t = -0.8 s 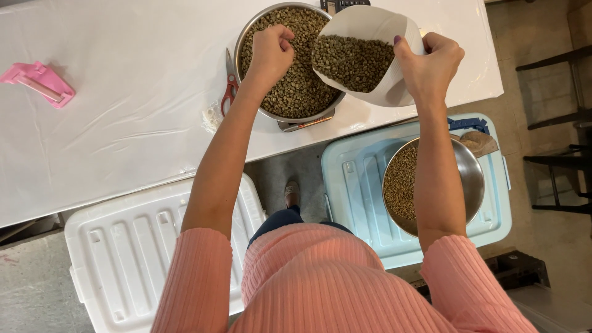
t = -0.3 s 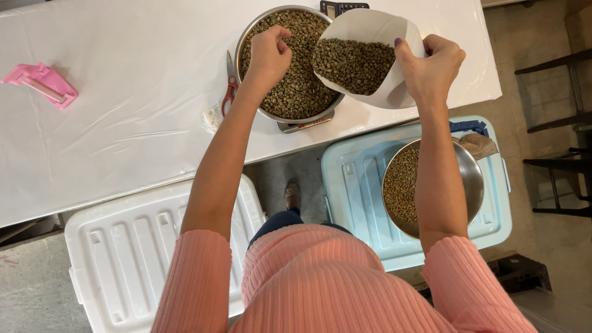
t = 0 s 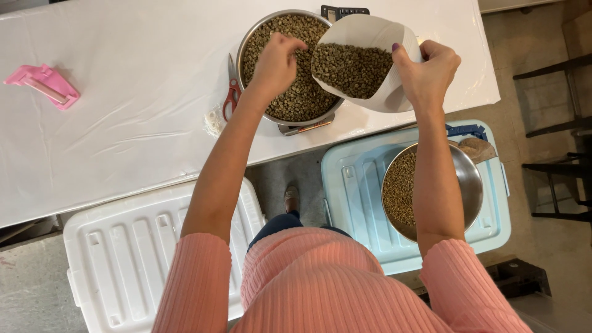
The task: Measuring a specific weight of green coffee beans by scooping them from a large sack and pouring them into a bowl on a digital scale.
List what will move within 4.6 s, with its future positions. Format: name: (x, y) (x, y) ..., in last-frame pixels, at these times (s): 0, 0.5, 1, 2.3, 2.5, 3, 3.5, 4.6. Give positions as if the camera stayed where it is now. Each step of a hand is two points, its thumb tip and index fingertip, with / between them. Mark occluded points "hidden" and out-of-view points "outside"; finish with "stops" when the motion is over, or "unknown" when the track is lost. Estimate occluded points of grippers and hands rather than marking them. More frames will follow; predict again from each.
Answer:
white plastic scoop: (365, 62) (367, 64) (368, 64) (362, 67) (354, 72) (343, 171) outside outside
left hand: (293, 60)/(307, 49) (283, 73)/(300, 53) (288, 66)/(302, 51) (293, 54)/(298, 45) (291, 61)/(296, 54) (279, 175)/(284, 162) outside outside
right hand: (397, 49)/(428, 70) (400, 50)/(427, 72) (402, 52)/(429, 75) (404, 59)/(411, 78) (395, 65)/(411, 88) (387, 161)/(396, 176) (307, 318)/(334, 311) outside

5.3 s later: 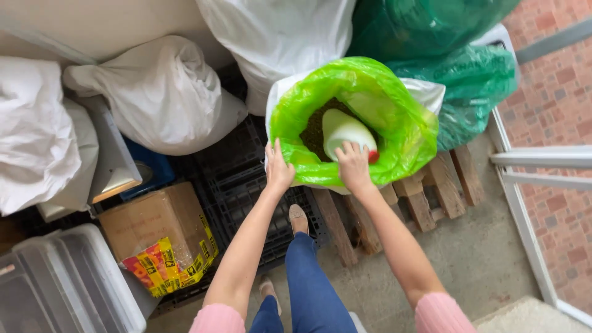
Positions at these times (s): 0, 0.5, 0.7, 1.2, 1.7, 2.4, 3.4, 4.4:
white plastic scoop: (348, 136) (321, 165) (321, 165) hidden hidden hidden hidden hidden
left hand: (289, 169)/(278, 139) (224, 300)/(224, 295) outside outside outside outside outside outside
right hand: (342, 161)/(339, 154) (213, 312)/(207, 313) outside outside outside outside outside outside

